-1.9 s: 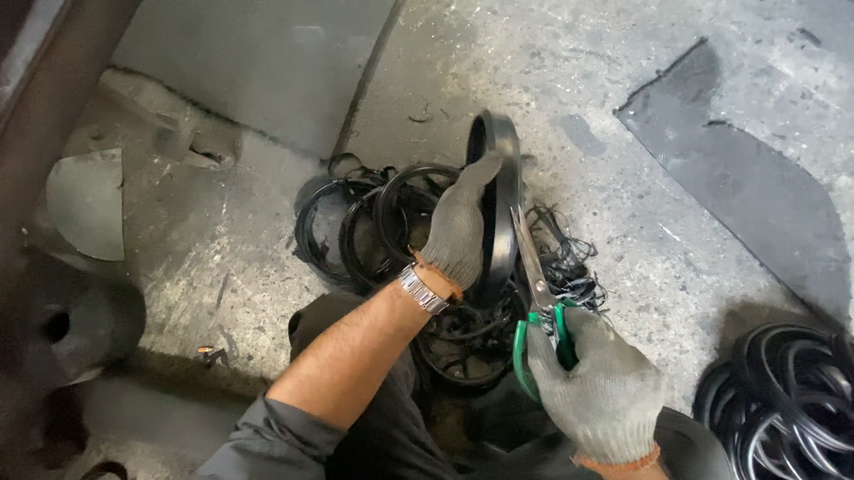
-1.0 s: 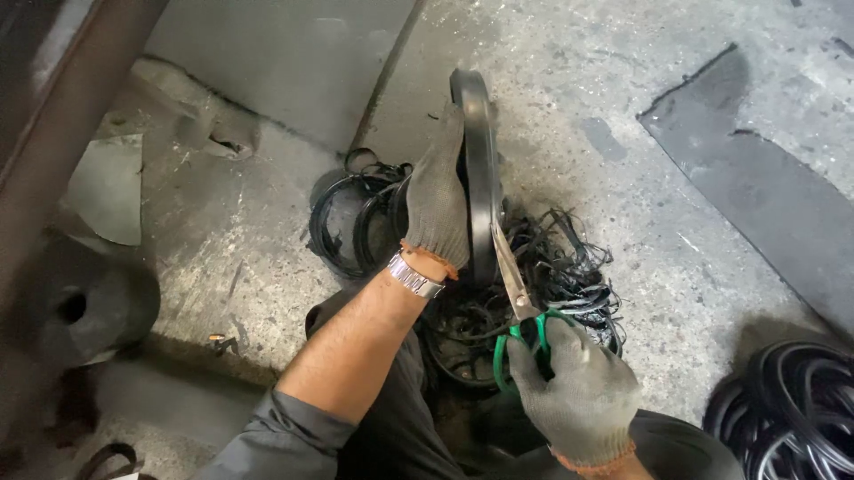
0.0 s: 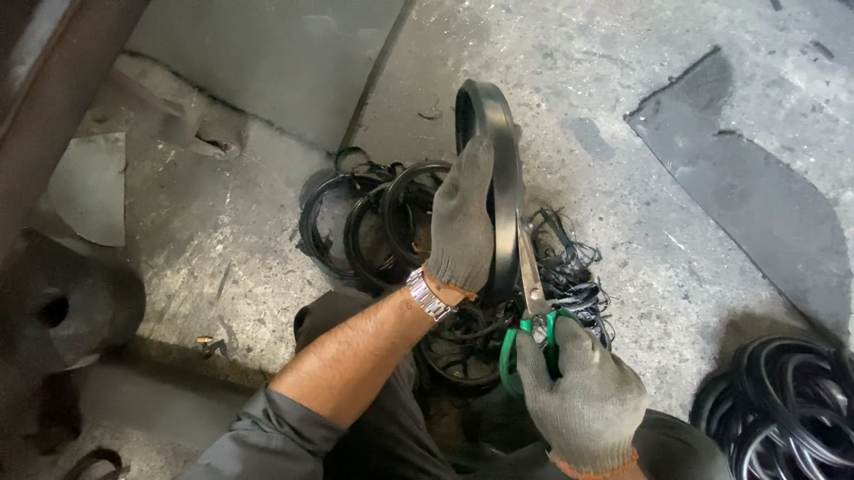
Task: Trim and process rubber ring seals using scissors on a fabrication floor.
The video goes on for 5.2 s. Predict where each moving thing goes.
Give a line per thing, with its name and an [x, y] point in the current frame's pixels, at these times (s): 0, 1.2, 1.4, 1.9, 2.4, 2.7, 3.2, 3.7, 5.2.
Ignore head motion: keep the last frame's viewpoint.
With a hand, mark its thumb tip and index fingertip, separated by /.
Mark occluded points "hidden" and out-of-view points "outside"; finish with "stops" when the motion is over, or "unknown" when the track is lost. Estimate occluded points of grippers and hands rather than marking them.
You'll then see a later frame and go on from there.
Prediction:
green-handled scissors: [535, 297] [560, 292] [543, 295] [523, 288] [528, 287] [525, 291] [517, 294] [532, 292] [550, 285]
black rubber ring seal: [490, 192] [515, 217] [494, 221] [464, 157] [478, 179] [474, 178] [470, 183] [480, 197] [506, 188]
left hand: [478, 151]/[497, 141] [503, 163]/[525, 166] [480, 150]/[505, 155] [438, 129]/[466, 128] [468, 137]/[487, 129] [454, 121]/[487, 138] [450, 123]/[472, 137] [467, 136]/[483, 133] [514, 177]/[520, 157]
right hand: [522, 339]/[558, 331] [549, 326]/[570, 331] [537, 329]/[565, 321] [518, 327]/[541, 314] [521, 326]/[548, 310] [519, 330]/[543, 317] [513, 337]/[537, 319] [524, 340]/[554, 321] [536, 325]/[570, 315]

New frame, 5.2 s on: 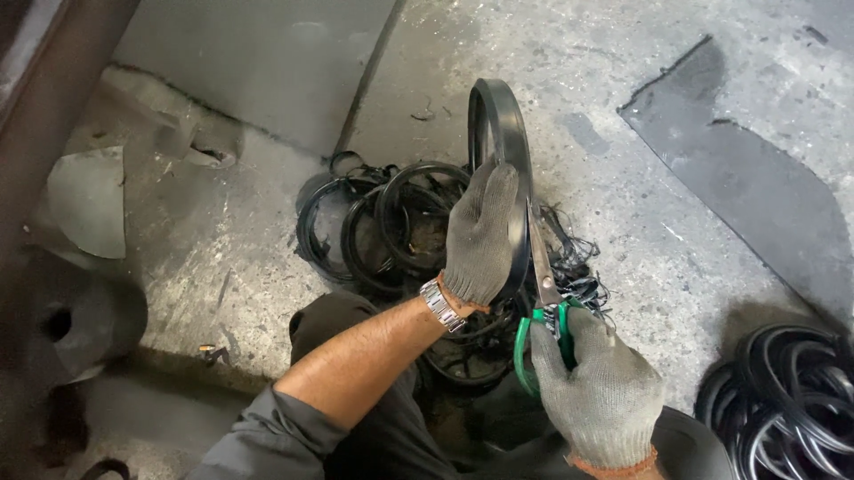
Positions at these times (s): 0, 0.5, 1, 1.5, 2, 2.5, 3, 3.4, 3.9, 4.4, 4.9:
green-handled scissors: [547, 287] [579, 270] [547, 288] [513, 297] [534, 285] [548, 289] [525, 295] [530, 291] [559, 284] [532, 293] [521, 290]
black rubber ring seal: [500, 191] [541, 217] [499, 207] [457, 182] [480, 194] [498, 203] [469, 191] [483, 193] [506, 192] [489, 190] [468, 193]
left hand: [508, 179]/[514, 158] [540, 212]/[549, 195] [488, 154]/[508, 155] [434, 120]/[468, 123] [472, 144]/[505, 136] [507, 166]/[514, 152] [460, 139]/[486, 147] [474, 152]/[503, 154] [504, 182]/[523, 163] [475, 164]/[500, 153] [466, 150]/[478, 132]
right hand: [534, 327]/[568, 316] [569, 310]/[591, 307] [544, 328]/[566, 323] [512, 339]/[529, 318] [520, 329]/[548, 333] [546, 328]/[571, 316] [520, 336]/[541, 320] [519, 333]/[547, 313] [555, 326]/[573, 314] [529, 337]/[554, 318] [511, 334]/[536, 319]

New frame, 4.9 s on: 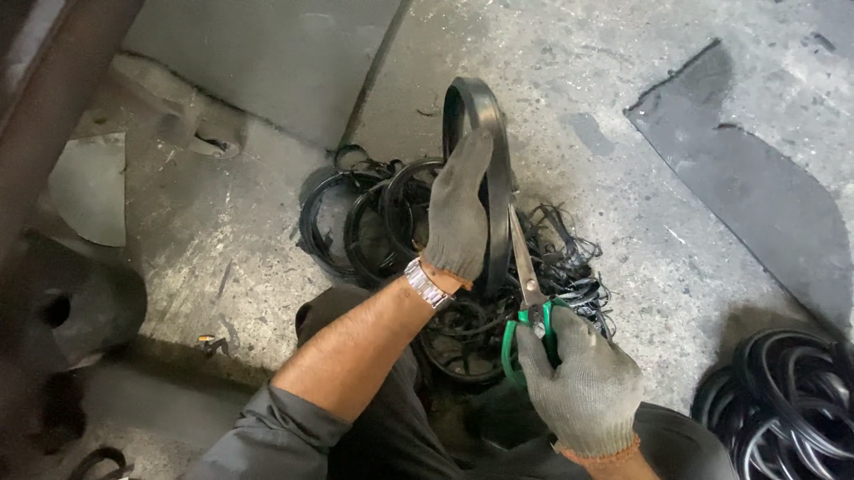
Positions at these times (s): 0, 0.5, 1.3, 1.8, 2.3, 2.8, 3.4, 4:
green-handled scissors: [530, 288] [561, 276] [531, 291] [538, 283] [562, 277] [617, 271] [538, 283] [554, 271]
black rubber ring seal: [478, 189] [527, 211] [473, 178] [499, 193] [517, 192] [537, 233] [486, 197] [496, 200]
left hand: [477, 146]/[489, 128] [525, 189]/[533, 176] [472, 152]/[486, 134] [491, 169]/[497, 146] [527, 190]/[536, 175] [535, 205]/[551, 191] [474, 140]/[509, 150] [508, 171]/[516, 149]
right hand: [520, 331]/[544, 317] [550, 318]/[575, 309] [525, 333]/[547, 320] [523, 323]/[563, 312] [549, 316]/[583, 314] [603, 307]/[628, 298] [532, 324]/[559, 311] [543, 310]/[575, 296]

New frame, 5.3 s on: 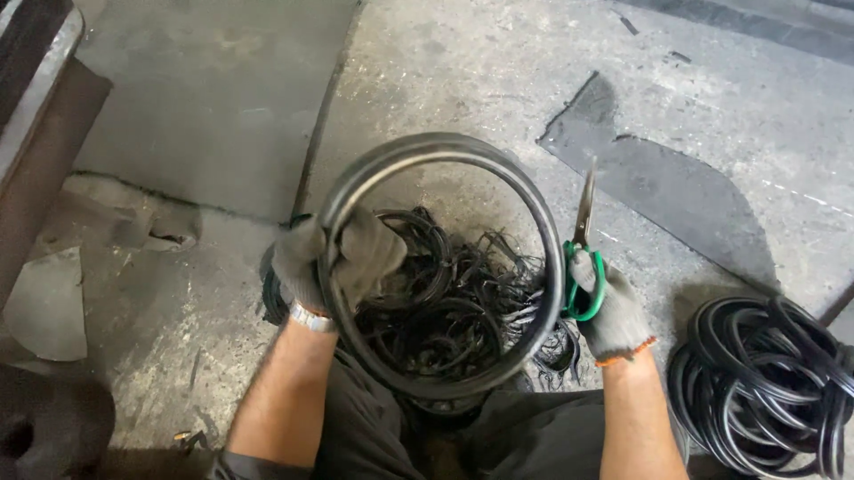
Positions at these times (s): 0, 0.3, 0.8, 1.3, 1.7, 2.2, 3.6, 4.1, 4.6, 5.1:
green-handled scissors: [580, 240] [588, 255] [589, 260] [588, 248] [628, 244] [740, 272] [669, 246] [644, 212] [607, 222] [622, 240]
black rubber ring seal: [440, 264] [446, 274] [441, 270] [449, 228] [497, 219] [538, 250] hidden hidden hidden hidden
black rubber ring seal: [398, 260] [398, 260] [398, 260] [398, 260] [398, 260] [398, 260] [398, 260] [451, 180] [451, 217] [488, 267]
left hand: [328, 244]/[381, 251] [294, 211]/[351, 212] [293, 190]/[346, 207] [333, 178]/[355, 182] [394, 200]/[388, 206] [430, 231]/[408, 226] [477, 238]/[465, 240] [457, 251]/[447, 251] [486, 218]/[474, 201] [487, 243]/[498, 201]
right hand: [591, 256]/[577, 254] [591, 284]/[576, 271] [605, 284]/[572, 280] [564, 281]/[567, 267] [585, 263]/[627, 271] [658, 288]/[681, 291] [630, 265]/[680, 278] [592, 236]/[640, 252] [577, 242]/[617, 254] [584, 256]/[602, 267]

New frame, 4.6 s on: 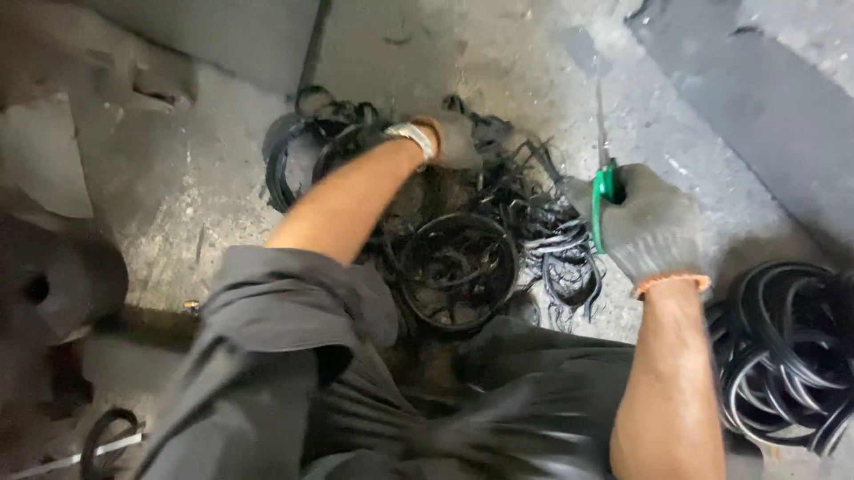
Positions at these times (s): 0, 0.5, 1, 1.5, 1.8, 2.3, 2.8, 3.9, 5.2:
green-handled scissors: [603, 163] [619, 181] [524, 190] [541, 186] [676, 188] [619, 178] [541, 193] [728, 179] [606, 174]
black rubber ring seal: [434, 167] [488, 236] [426, 237] [455, 242] [355, 156] [342, 138] [492, 235] [336, 97] [462, 249]
left hand: [471, 166]/[457, 149] [473, 200]/[483, 151] [427, 210]/[464, 177] [460, 224]/[461, 215] [308, 123]/[292, 116] [301, 130]/[287, 112] [480, 235]/[476, 198] [254, 153]/[259, 187] [448, 227]/[423, 211]
right hand: [571, 188]/[614, 197] [579, 202]/[597, 212] [505, 230]/[514, 207] [526, 211]/[544, 206] [658, 204]/[679, 216] [588, 201]/[602, 210] [502, 217]/[506, 208] [678, 195]/[691, 209] [596, 187]/[589, 181]

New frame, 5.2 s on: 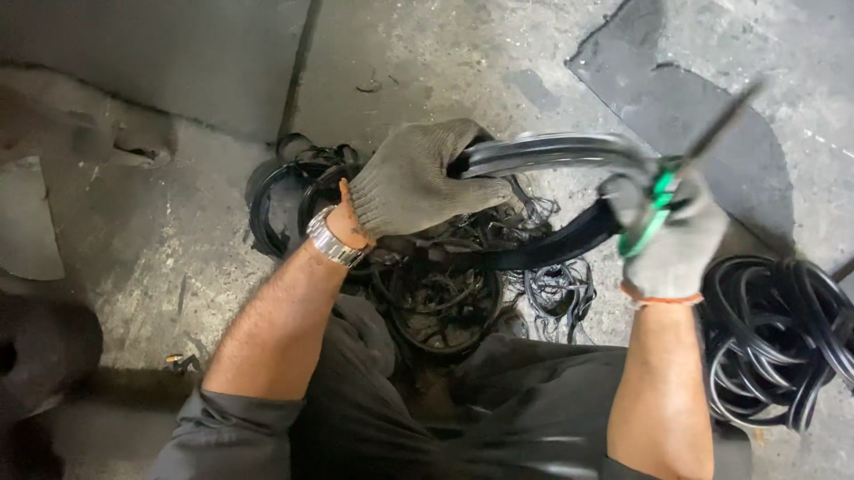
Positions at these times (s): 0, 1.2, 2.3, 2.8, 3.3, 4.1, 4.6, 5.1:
green-handled scissors: [681, 167] [529, 209] [694, 200] [506, 218] [524, 237] [599, 214] [670, 191] outside
black rubber ring seal: [540, 203] [547, 207] [405, 112] [527, 160] [519, 188] [497, 219] [554, 224] [715, 190]
thin black rubber strip: hidden hidden hidden hidden hidden hidden [497, 220] [404, 213]
left hand: [504, 193]/[479, 173] [522, 191]/[528, 165] [365, 86]/[375, 87] [425, 180]/[419, 169] [476, 172]/[472, 175] [545, 191]/[520, 203] [500, 148]/[478, 171] [260, 138]/[249, 141]
right hand: [668, 178]/[658, 172] [489, 232]/[491, 220] [654, 220]/[674, 228] [501, 237]/[496, 235] [493, 264]/[501, 254] [548, 240]/[548, 227] [623, 215]/[623, 209] [829, 207]/[814, 197]

